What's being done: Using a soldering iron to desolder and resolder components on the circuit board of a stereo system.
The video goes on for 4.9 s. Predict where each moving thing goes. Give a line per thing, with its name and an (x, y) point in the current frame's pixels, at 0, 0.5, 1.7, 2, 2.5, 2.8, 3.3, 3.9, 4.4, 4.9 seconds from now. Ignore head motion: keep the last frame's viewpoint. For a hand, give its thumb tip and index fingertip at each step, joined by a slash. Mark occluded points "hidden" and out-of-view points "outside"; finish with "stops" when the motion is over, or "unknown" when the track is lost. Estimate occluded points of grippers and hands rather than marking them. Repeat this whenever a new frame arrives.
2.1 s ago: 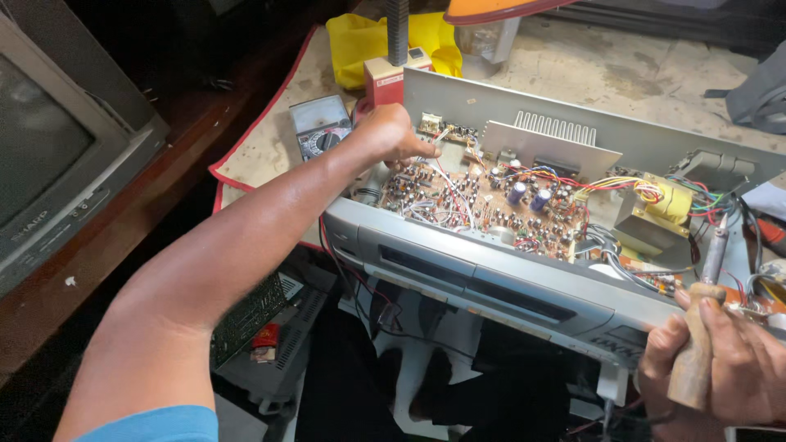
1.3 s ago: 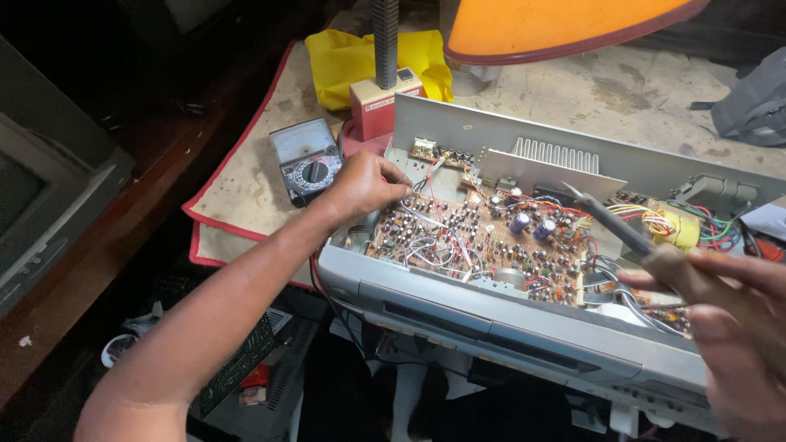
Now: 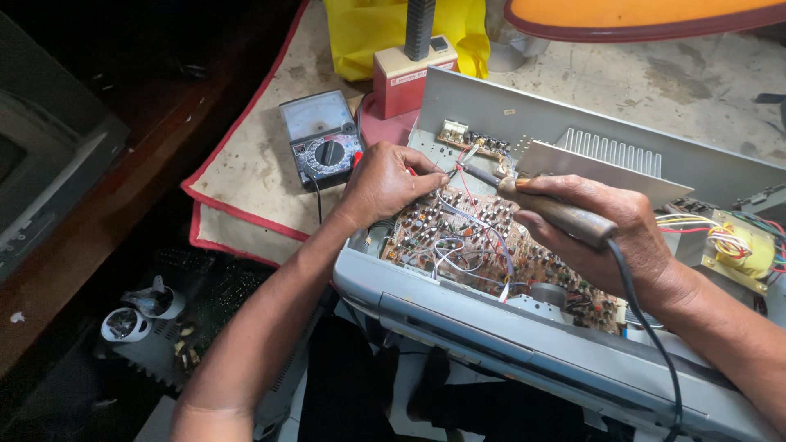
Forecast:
wooden-handled soldering iron: (531, 199) (521, 208) (513, 208) stops
right hand: (521, 225)/(522, 188) (514, 232)/(505, 200) (513, 236)/(504, 203) (518, 236)/(504, 203) (514, 234)/(505, 200) stops

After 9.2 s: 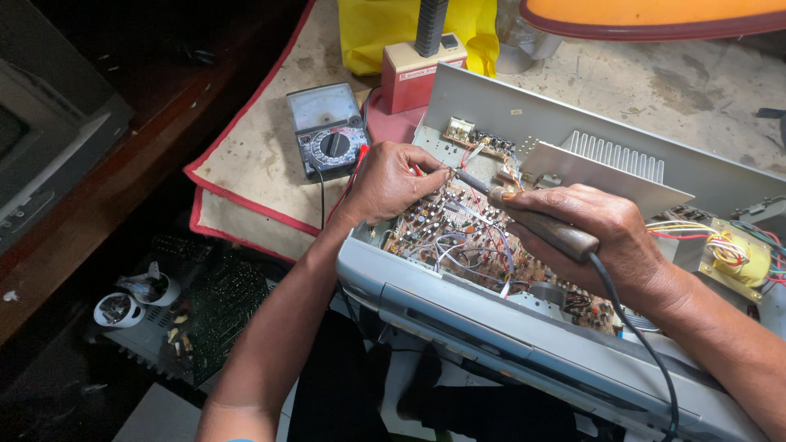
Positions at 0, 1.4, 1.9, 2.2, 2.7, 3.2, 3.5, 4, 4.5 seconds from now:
wooden-handled soldering iron: (517, 207) (519, 209) (518, 209) (516, 210) (517, 211) (515, 211) (517, 210) (540, 187) (477, 144)
right hand: (516, 234)/(508, 203) (518, 233)/(508, 203) (518, 235)/(507, 204) (515, 235)/(506, 205) (514, 235)/(502, 206) (513, 235)/(504, 205) (517, 237)/(505, 205) (530, 231)/(537, 189) (485, 173)/(467, 162)

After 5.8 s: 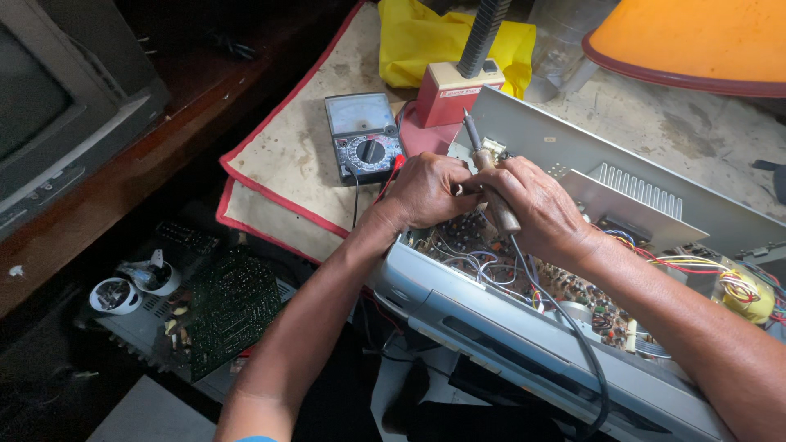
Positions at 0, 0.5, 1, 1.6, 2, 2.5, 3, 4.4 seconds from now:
wooden-handled soldering iron: (489, 171) (515, 145) (545, 145) (582, 152) (661, 200) (747, 431) hidden (636, 229)
red spool of solder wire: hidden hidden (450, 185) (451, 184) (440, 172) (437, 169) stops
left hand: (484, 201)/(474, 194) (479, 196)/(476, 195) (483, 191)/(474, 194) (483, 188)/(480, 188) (477, 164)/(470, 178) (437, 147)/(449, 149) (456, 159)/(458, 159) (461, 167)/(461, 168)
right hand: (485, 203)/(474, 180) (513, 166)/(500, 154) (533, 184)/(533, 161) (564, 185)/(567, 176) (636, 232)/(649, 200) outside/(771, 433) outside (630, 231)/(617, 213)

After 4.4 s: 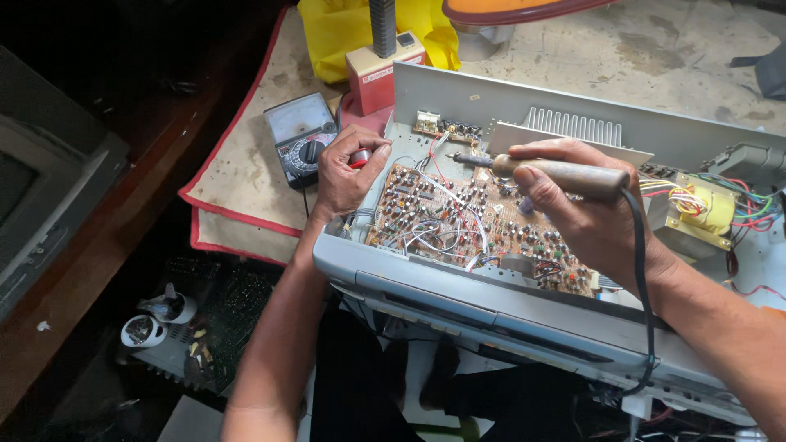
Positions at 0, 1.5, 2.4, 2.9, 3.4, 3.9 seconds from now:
wooden-handled soldering iron: (528, 169) (602, 106) (585, 121) (594, 113) (624, 107) (551, 163)
right hand: (521, 174)/(512, 158) (594, 109)/(601, 90) (578, 129)/(575, 110) (576, 125)/(580, 101) (618, 101)/(621, 89) (531, 192)/(539, 165)

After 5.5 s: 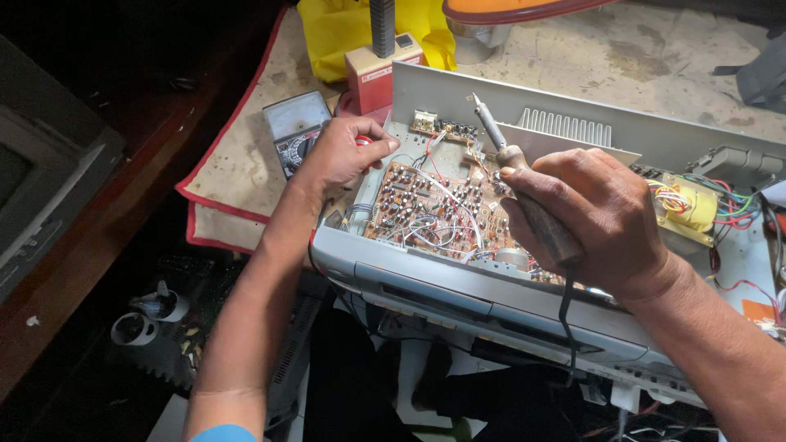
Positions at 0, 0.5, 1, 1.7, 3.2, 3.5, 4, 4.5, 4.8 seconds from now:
wooden-handled soldering iron: (519, 173) (519, 173) (519, 175) (512, 176) (504, 183) (496, 185) (461, 140) (425, 130) (417, 132)
red spool of solder wire: (365, 144) (377, 164) stops
left hand: (398, 145)/(392, 149) (411, 160)/(404, 164) (413, 159)/(410, 165) (410, 162)/(411, 165) (404, 163)/(405, 163) (408, 166)/(404, 164) (408, 175)/(403, 174) (408, 185)/(404, 179) (409, 185)/(403, 180)
right hand: (506, 199)/(506, 179) (507, 198)/(508, 180) (506, 196)/(507, 181) (500, 203)/(500, 183) (498, 208)/(493, 182) (492, 203)/(488, 173) (448, 175)/(438, 142) (419, 162)/(413, 138) (414, 164)/(405, 143)

